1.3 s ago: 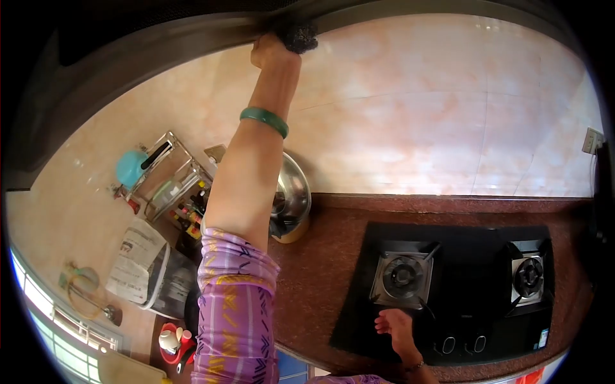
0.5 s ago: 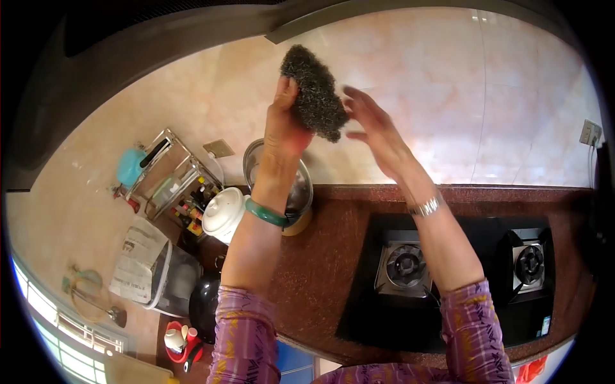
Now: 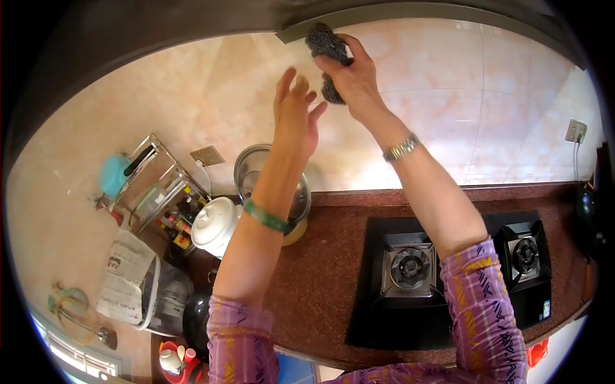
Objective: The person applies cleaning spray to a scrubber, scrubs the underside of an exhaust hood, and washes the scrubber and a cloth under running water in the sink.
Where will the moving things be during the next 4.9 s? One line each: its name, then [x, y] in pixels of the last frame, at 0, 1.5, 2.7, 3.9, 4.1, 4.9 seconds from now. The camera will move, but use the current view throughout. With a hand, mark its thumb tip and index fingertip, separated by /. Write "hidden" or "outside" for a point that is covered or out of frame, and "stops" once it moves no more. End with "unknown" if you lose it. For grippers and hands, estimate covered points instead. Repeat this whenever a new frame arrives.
dark steel wool scrubber: [328, 56] [310, 39] [278, 40] [282, 40] [270, 39] [278, 37]
left hand: [306, 85]/[298, 75] [230, 264]/[235, 262] [253, 284]/[257, 282] [245, 284]/[249, 282] [236, 292]/[240, 290] [215, 315]/[219, 312]
right hand: [319, 58]/[331, 44] [302, 39]/[308, 26] [289, 52]/[283, 37] [286, 45]/[287, 31] [270, 41]/[273, 28] [270, 39]/[281, 28]

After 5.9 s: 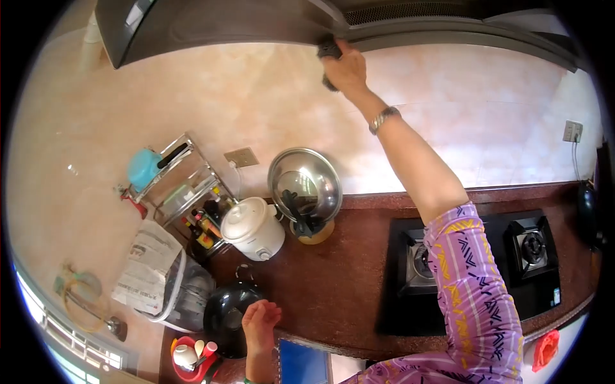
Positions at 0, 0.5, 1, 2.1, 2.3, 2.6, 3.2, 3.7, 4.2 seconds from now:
dark steel wool scrubber: [329, 53] [332, 53] [333, 53] [405, 39] [343, 47] [425, 36] [411, 36] [396, 36] [463, 36]
left hand: [262, 304]/[266, 302] [280, 294]/[284, 293] [309, 268]/[312, 268] [309, 266]/[313, 266] [312, 263]/[316, 263] [313, 259]/[316, 260] [320, 258]/[323, 260] [360, 269]/[363, 269] [378, 293]/[378, 292]
right hand: [330, 56]/[335, 43] [339, 58]/[342, 48] [349, 59]/[338, 48] [406, 49]/[406, 33] [351, 55]/[352, 37] [418, 37]/[426, 29] [399, 30]/[411, 29] [390, 32]/[402, 29] [457, 27]/[464, 23]

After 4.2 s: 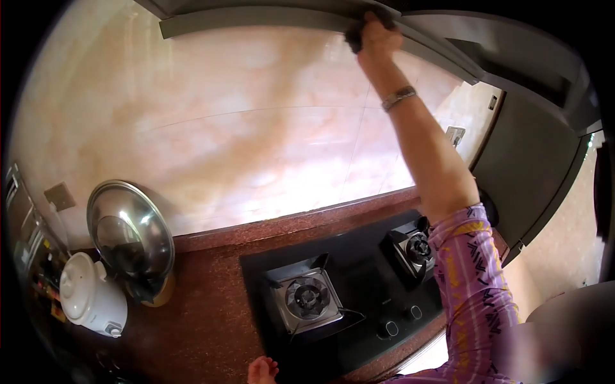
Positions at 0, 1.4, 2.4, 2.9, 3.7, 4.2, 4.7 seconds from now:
dark steel wool scrubber: [365, 26] [238, 5] [344, 15] [434, 51] [427, 47] [413, 42] [387, 42]
left hand: [264, 359]/[263, 357] [249, 363]/[250, 360] [254, 360]/[255, 358] [253, 355]/[256, 354] stops
right hand: [363, 13]/[373, 13] [245, 16]/outside [348, 27]/[348, 7] [431, 54]/[434, 48] [425, 56]/[424, 40] [412, 50]/[413, 32] [394, 38]/[398, 27]

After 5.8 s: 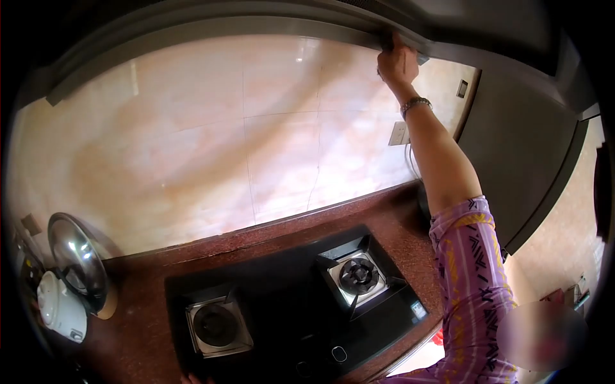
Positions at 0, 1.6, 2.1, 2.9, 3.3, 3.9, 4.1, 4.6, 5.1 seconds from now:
dark steel wool scrubber: [387, 40] hidden [329, 20] [316, 30] [173, 39] [253, 21] [168, 34] [377, 37] [192, 36]

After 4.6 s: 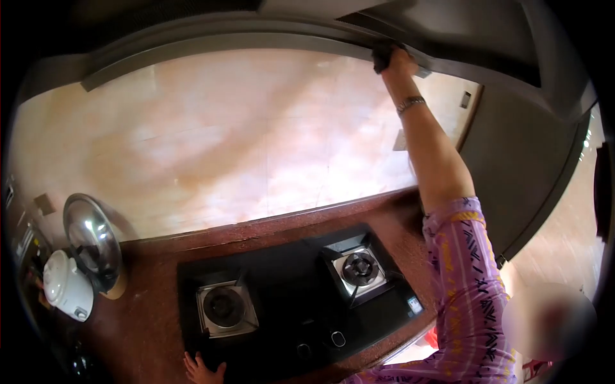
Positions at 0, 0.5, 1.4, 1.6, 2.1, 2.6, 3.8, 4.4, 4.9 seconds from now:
dark steel wool scrubber: [383, 55] [228, 47] [227, 39] [243, 38] [234, 41] [175, 43] [257, 38] [232, 58] [169, 42]
left hand: [224, 363]/[197, 351] [220, 367]/[195, 353] [218, 372]/[195, 354] [217, 372]/[194, 354] [214, 376]/[194, 355] stops
right hand: [387, 43]/[390, 40] [235, 29]/[251, 18] [226, 54]/[235, 23] [238, 53]/[238, 24] [230, 51]/[232, 26] [183, 57]/[174, 34] [261, 54]/[263, 24] [232, 46]/[240, 24] [173, 65]/[168, 42]

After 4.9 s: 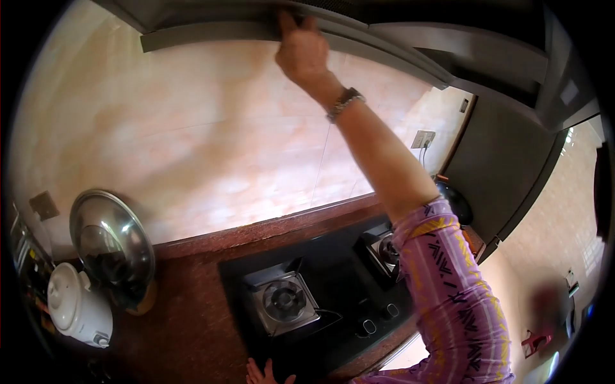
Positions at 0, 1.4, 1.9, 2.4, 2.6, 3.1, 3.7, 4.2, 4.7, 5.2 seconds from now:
dark steel wool scrubber: [291, 21] [313, 33] [370, 68] [337, 60] [366, 47] [363, 50] [349, 46] [375, 47] [270, 18] [276, 21]
right hand: [289, 45]/[290, 20] [312, 46]/[317, 26] [370, 52]/[380, 44] [345, 50]/[352, 31] [367, 59]/[367, 34] [361, 60]/[369, 35] [349, 50]/[355, 31] [374, 59]/[367, 36] [269, 39]/[265, 12] [282, 39]/[271, 14]

